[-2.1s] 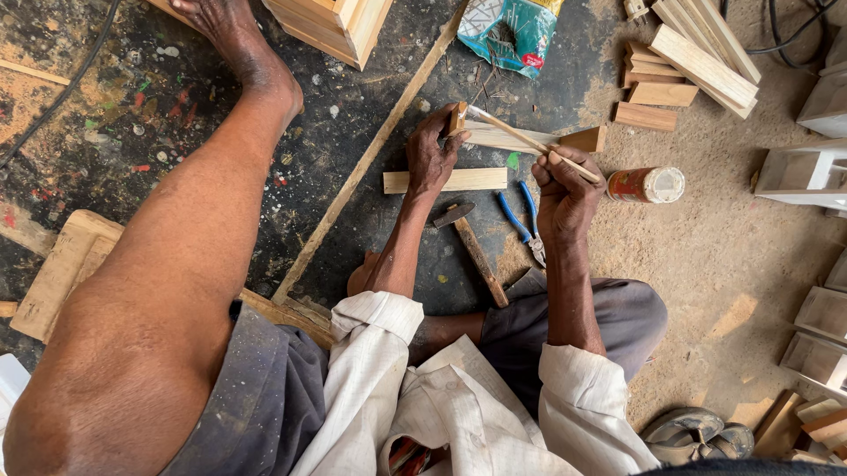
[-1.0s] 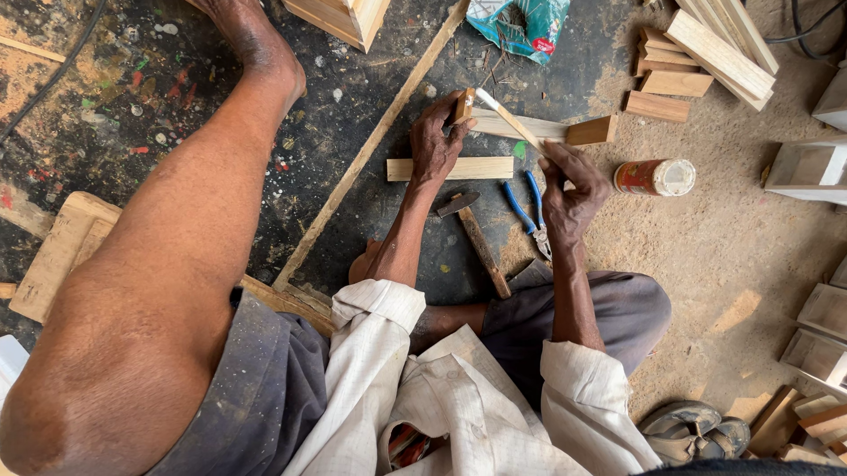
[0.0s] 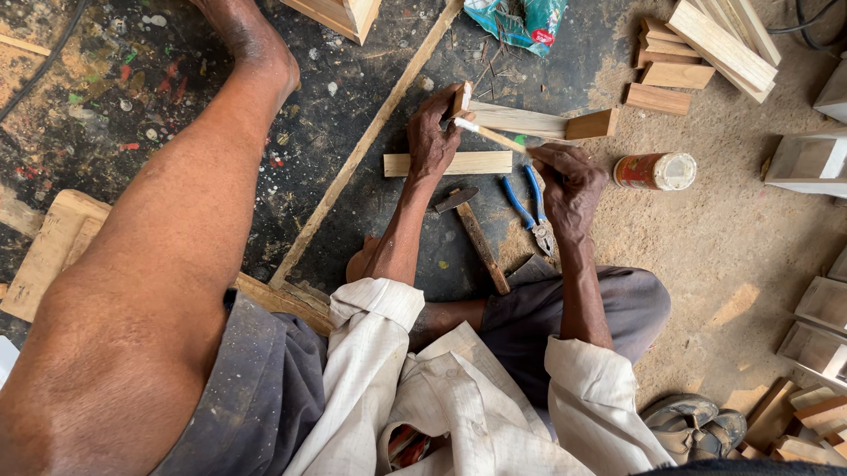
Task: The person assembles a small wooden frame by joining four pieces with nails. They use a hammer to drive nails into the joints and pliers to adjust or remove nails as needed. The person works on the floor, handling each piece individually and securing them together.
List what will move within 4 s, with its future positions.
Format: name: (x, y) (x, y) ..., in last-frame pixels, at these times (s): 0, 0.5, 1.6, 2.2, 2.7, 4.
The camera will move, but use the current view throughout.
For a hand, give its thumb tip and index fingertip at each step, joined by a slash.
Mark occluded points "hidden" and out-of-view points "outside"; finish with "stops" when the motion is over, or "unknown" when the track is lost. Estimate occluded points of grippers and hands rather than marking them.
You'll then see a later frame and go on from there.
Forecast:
U-shaped wooden frame: (529, 123) (521, 124) (512, 124) (507, 124) (502, 124) (494, 123)
thin wooden glue stick: (513, 145) (643, 166) (637, 157) (632, 167) (631, 182) (686, 182)
left hand: (469, 111)/(459, 82) (465, 115)/(454, 90) (460, 118)/(451, 92) (455, 119)/(448, 96) (455, 119)/(446, 96) (464, 147)/(463, 128)
right hand: (538, 154)/(535, 148) (654, 198)/(662, 185) (644, 186)/(651, 175) (647, 198)/(648, 187) (642, 207)/(644, 195) (647, 217)/(687, 209)

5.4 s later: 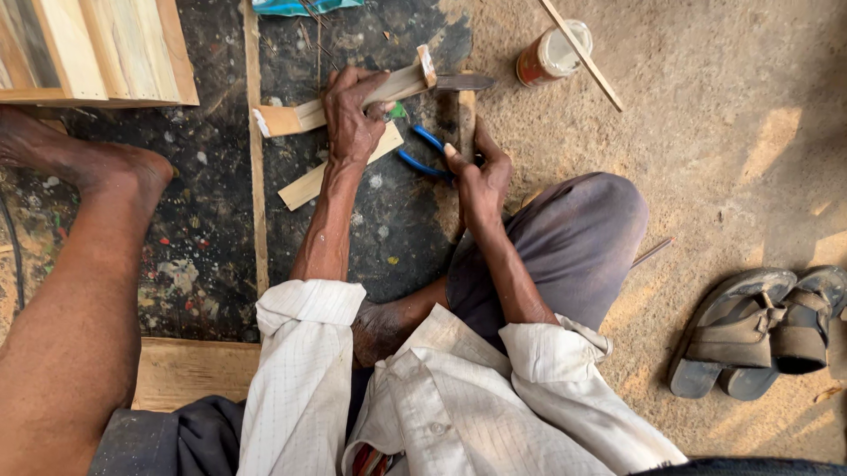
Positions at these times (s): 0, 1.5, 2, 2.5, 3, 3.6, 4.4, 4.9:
wooden-handled hammer: (466, 136) (454, 144) (454, 145) (457, 149) (456, 145) (451, 148) (457, 161) (478, 169)
left hand: (386, 104)/(386, 73) (392, 99)/(388, 71) (390, 101)/(387, 70) (436, 85)/(408, 27) (431, 85)/(415, 30) (432, 82)/(409, 20) (375, 146)/(358, 109) (357, 150)/(358, 119)
right hand: (450, 150)/(477, 116) (450, 149)/(474, 116) (451, 155)/(468, 120) (452, 155)/(479, 122) (455, 152)/(480, 119) (457, 152)/(477, 119) (460, 150)/(488, 111) (460, 166)/(462, 107)

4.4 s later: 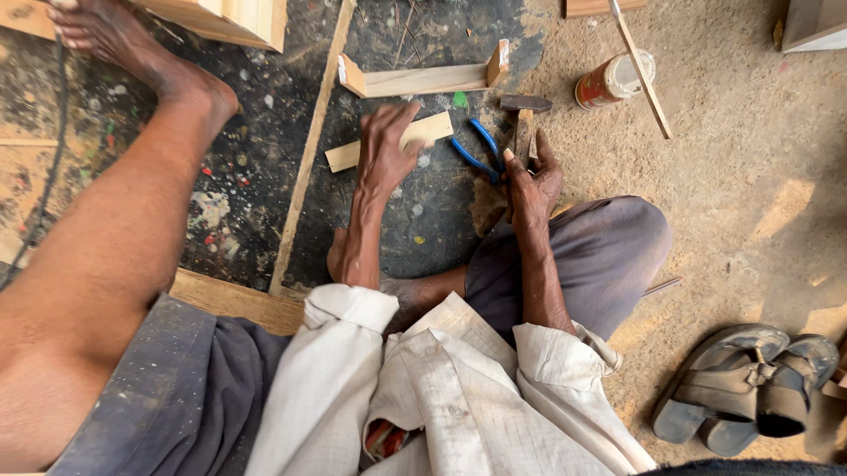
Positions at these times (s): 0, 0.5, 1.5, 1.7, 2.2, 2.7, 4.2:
U-shaped wooden frame: (423, 81) (423, 81) (423, 81) (423, 81) (411, 97) (410, 97) (411, 90)
flat pale wooden slat: (389, 141) (406, 128) (416, 71) (418, 73) (415, 74) (413, 76) (421, 67)
wooden-handled hammer: (521, 148) (550, 154) (594, 155) (594, 155) (594, 155) (594, 155) (531, 150)
left hand: (426, 136)/(421, 98) (412, 133)/(423, 103) (423, 88)/(435, 44) (457, 89)/(462, 34) (475, 92)/(481, 47) (475, 93)/(480, 48) (503, 75)/(502, 34)
right hand: (506, 156)/(537, 128) (501, 171)/(517, 117) (497, 160)/(514, 121) (500, 139)/(514, 97) (477, 87)/(489, 47) (485, 88)/(490, 47) (520, 160)/(567, 116)

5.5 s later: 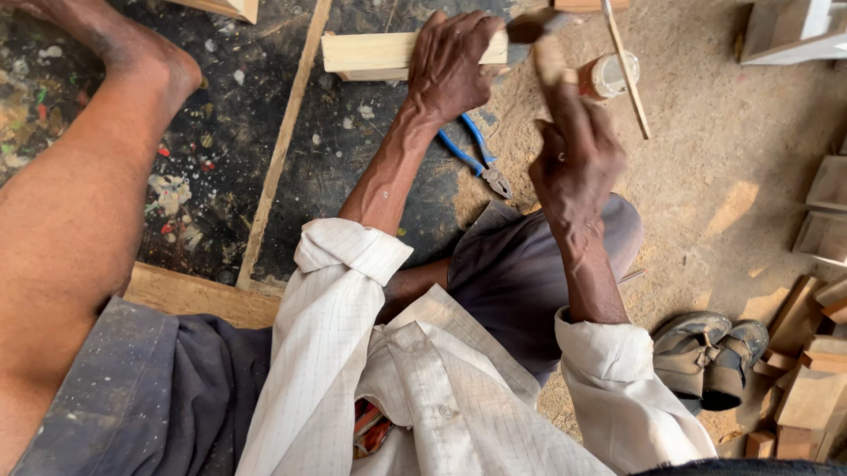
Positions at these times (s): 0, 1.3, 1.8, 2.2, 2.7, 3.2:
U-shaped wooden frame: (397, 73) (417, 70) (413, 70) (415, 70) (416, 72) (425, 75)
wooden-handled hammer: (561, 86) (516, 153) (524, 164) (524, 164) (524, 164) (512, 152)
left hand: (488, 66)/(494, 22) (380, 74)/outside (344, 61)/(337, 23) (343, 61)/(337, 23) (330, 59)/(334, 25) (432, 80)/(426, 23)
right hand: (549, 117)/(564, 79) (512, 173)/(521, 121) (482, 51)/(482, 21) (481, 56)/(479, 21) (503, 61)/(516, 19) (501, 137)/(517, 100)

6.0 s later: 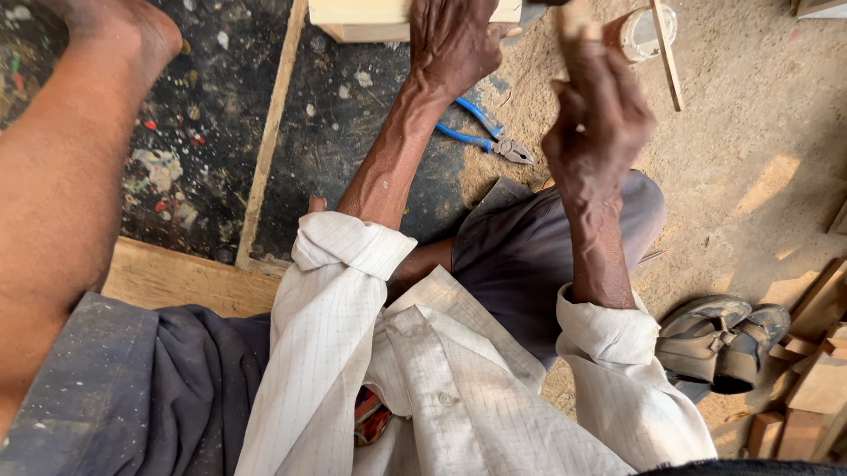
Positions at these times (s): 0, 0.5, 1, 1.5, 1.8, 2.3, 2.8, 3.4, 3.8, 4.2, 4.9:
wooden-handled hammer: (580, 46) (591, 46) (572, 48) (560, 54) (570, 53) (559, 53) (562, 53) (562, 53) (585, 58) (563, 56) (560, 55)
right hand: (580, 67)/(596, 29) (567, 72)/(597, 43) (558, 73)/(562, 41) (554, 86)/(550, 48) (559, 88)/(559, 51) (547, 91)/(546, 50) (554, 82)/(557, 40) (550, 91)/(556, 55) (565, 82)/(584, 53) (551, 98)/(546, 56) (543, 88)/(548, 36)

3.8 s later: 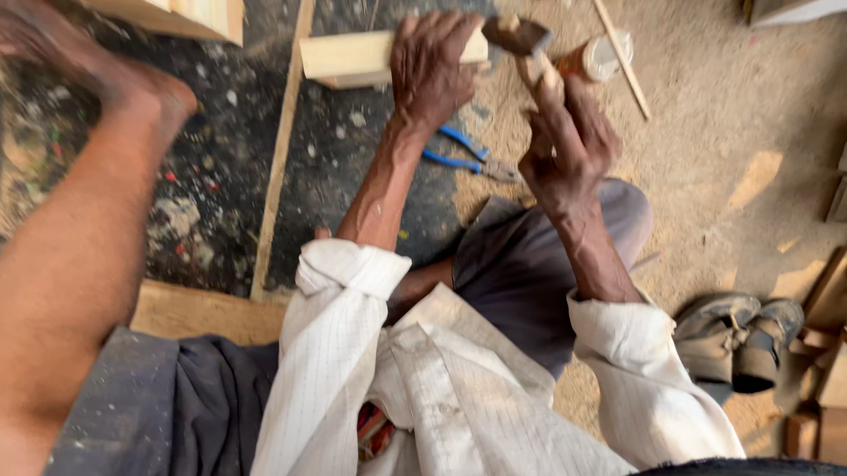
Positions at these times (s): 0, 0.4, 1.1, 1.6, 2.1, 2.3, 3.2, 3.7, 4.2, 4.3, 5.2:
U-shaped wooden frame: (376, 79) (375, 80) (374, 79) (372, 68) (418, 58) (399, 62) (356, 106) (347, 105) stops
flat pale wooden slat: (393, 52) (392, 51) (391, 49) (402, 37) (415, 23) (409, 45) (354, 93) (348, 93) stops
wooden-handled hammer: (544, 82) (529, 81) (524, 81) (465, 196) (436, 216) stops
left hand: (476, 61)/(477, 13) (474, 56)/(479, 14) (470, 63)/(471, 14) (460, 60)/(456, 18) (355, 30)/(362, 18) (351, 36)/(357, 26) (431, 124)/(435, 74) (423, 115)/(429, 76) stops
right hand: (538, 103)/(548, 77) (529, 119)/(518, 82) (520, 111)/(516, 65) (460, 200)/(474, 160) (437, 194)/(446, 154) (460, 174)/(461, 147) (414, 116)/(425, 91) (400, 94)/(418, 88) (398, 93)/(419, 88) (398, 91)/(420, 87) (391, 92)/(412, 89)

